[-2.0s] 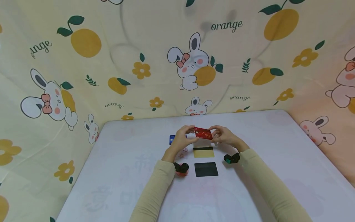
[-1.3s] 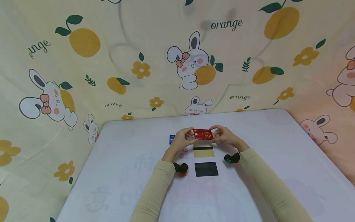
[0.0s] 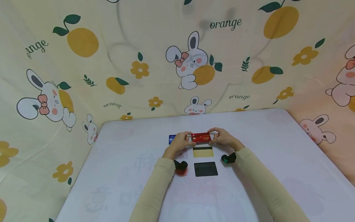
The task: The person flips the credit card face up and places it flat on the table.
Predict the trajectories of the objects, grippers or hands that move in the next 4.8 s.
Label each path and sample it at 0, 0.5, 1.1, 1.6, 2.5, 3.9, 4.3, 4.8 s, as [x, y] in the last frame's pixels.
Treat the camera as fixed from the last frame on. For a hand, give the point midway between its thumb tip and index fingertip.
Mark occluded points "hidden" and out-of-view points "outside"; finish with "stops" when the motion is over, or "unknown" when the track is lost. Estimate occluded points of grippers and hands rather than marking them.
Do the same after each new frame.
left hand: [198, 138] [197, 138] [197, 138] [197, 138] [195, 142] [199, 151] stops
right hand: [212, 137] [212, 137] [212, 137] [212, 137] [214, 140] [214, 150] stops

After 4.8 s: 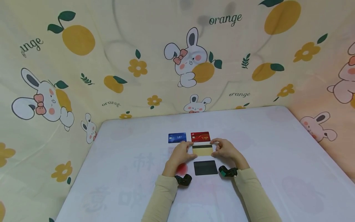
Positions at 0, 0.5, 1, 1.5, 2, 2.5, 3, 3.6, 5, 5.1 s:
left hand: [199, 150] [198, 151] [198, 151] [199, 149] [199, 148] [199, 148] [200, 148] [202, 146] [208, 146] [208, 146]

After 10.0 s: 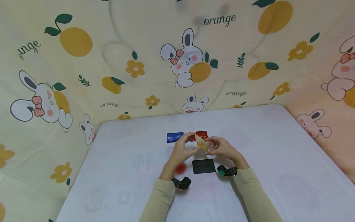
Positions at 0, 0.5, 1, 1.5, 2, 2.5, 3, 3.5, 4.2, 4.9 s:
left hand: [202, 140] [200, 141] [199, 142] [197, 143] [196, 145] [196, 146] [197, 147] stops

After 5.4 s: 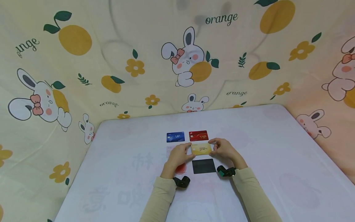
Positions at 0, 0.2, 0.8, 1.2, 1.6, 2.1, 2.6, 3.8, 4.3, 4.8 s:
left hand: [197, 149] [197, 149] [197, 150] [198, 154] [197, 159] [198, 165] [199, 167] [200, 167] stops
right hand: [212, 148] [212, 148] [212, 148] [213, 152] [214, 158] [215, 164] [215, 165] [216, 166] [216, 165] [215, 163]

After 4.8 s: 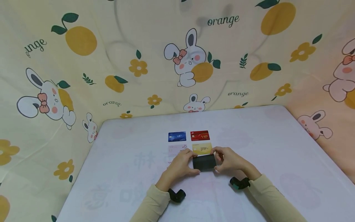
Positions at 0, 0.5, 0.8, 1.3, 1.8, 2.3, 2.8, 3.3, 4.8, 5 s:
black card: [204, 162] [204, 161] [204, 159] [204, 159] [203, 159] [202, 157] [201, 154] [201, 153] [204, 153] [204, 152]
left hand: [202, 164] [206, 162] [209, 160] [212, 158] [211, 159] [210, 157] [209, 155] [209, 154] [212, 150] [212, 150]
right hand: [216, 162] [215, 161] [214, 160] [212, 160] [213, 159] [212, 156] [213, 154] [210, 155] [204, 162] [204, 162]

